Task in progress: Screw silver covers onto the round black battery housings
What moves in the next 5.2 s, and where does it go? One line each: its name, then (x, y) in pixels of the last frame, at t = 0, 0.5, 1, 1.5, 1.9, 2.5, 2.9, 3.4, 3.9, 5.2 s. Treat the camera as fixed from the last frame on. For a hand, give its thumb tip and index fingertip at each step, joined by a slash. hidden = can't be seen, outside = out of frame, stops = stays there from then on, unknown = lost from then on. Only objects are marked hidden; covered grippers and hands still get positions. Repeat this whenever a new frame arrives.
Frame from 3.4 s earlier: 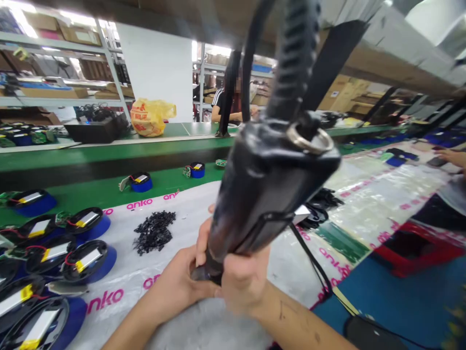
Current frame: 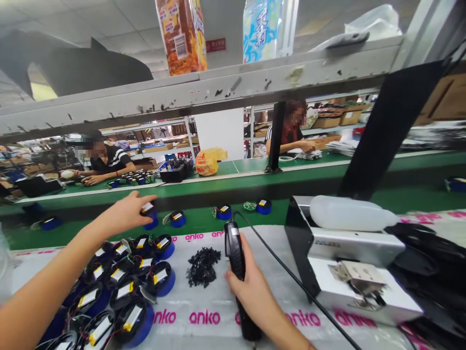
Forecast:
black electric screwdriver: (239, 277) (258, 262) stops
round housing with silver cover: (149, 215) (137, 223) stops
white plastic glue bottle: (349, 214) (349, 214) (347, 210) (355, 276) outside (400, 188) (337, 214) stops
round circuit board with gray back: hidden hidden hidden hidden hidden (222, 291) (229, 292) (239, 283) (241, 291) (230, 286)
left hand: (152, 221)/(156, 202) outside/(260, 290) outside/(255, 308) outside/(250, 323) outside/(252, 323) (224, 295)/(238, 278) (214, 281)/(230, 286) (211, 255)/(213, 247) (215, 259)/(220, 258) (222, 276)/(218, 274)
right hand: (230, 269)/(241, 233) (278, 248)/(264, 234) (324, 226)/(324, 198) unknown

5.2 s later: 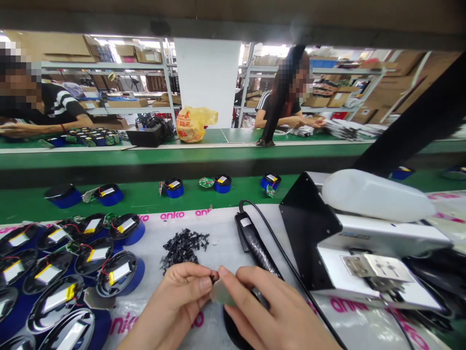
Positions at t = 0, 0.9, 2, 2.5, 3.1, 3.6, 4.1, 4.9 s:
round circuit board with gray back: (222, 291) (250, 281) (253, 324) (244, 323) (244, 318) (247, 316) (251, 320) (250, 321)
left hand: (213, 282)/(205, 273) outside/(226, 246) (261, 309)/(253, 297) (239, 324)/(250, 286) (249, 315)/(249, 283) (252, 309)/(249, 280) (251, 307)/(256, 284) (250, 310)/(255, 284)
right hand: (239, 299)/(219, 271) (256, 294)/(235, 263) (263, 339)/(239, 301) (250, 344)/(229, 338) (257, 327)/(237, 316) (263, 332)/(234, 317) (262, 332)/(238, 306) (261, 334)/(241, 319)

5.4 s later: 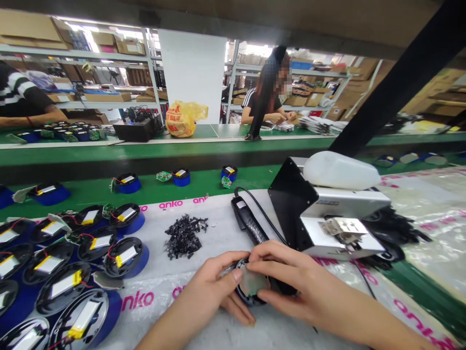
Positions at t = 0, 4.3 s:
round black battery housing: (250, 282) (251, 292)
round circuit board with gray back: (253, 280) (258, 291)
left hand: (251, 266)/(252, 256) (261, 292)/(252, 272)
right hand: (262, 289)/(244, 274) (291, 338)/(291, 287)

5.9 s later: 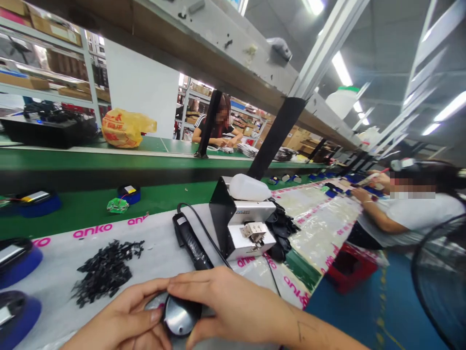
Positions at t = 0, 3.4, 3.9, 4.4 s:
black electric screwdriver: (193, 244) hidden (334, 201) (316, 219)
round black battery housing: (179, 316) (188, 307) (189, 306) (193, 312)
round silver cover: (182, 314) (192, 305) (193, 304) (199, 310)

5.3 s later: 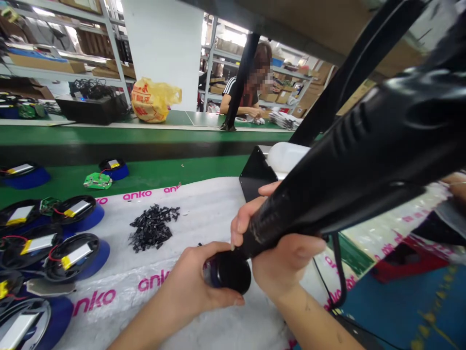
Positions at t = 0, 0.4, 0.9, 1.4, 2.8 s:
black electric screwdriver: (349, 165) (357, 176) (293, 195) (450, 162) (311, 233)
left hand: (245, 303)/(241, 256) (244, 297)/(241, 252) (235, 287)/(239, 254) (232, 291)/(234, 248) (242, 302)/(243, 263)
right hand: (323, 240)/(265, 197) (343, 262)/(259, 212) (303, 254)/(255, 229) outside/(391, 159) unknown

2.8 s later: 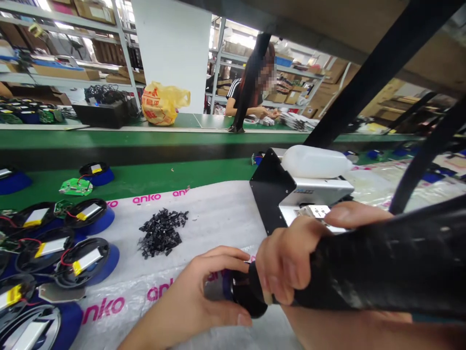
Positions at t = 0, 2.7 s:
round black battery housing: (239, 290) outside
round silver cover: (249, 291) outside
left hand: (262, 326)/(260, 278) (5, 153)/outside

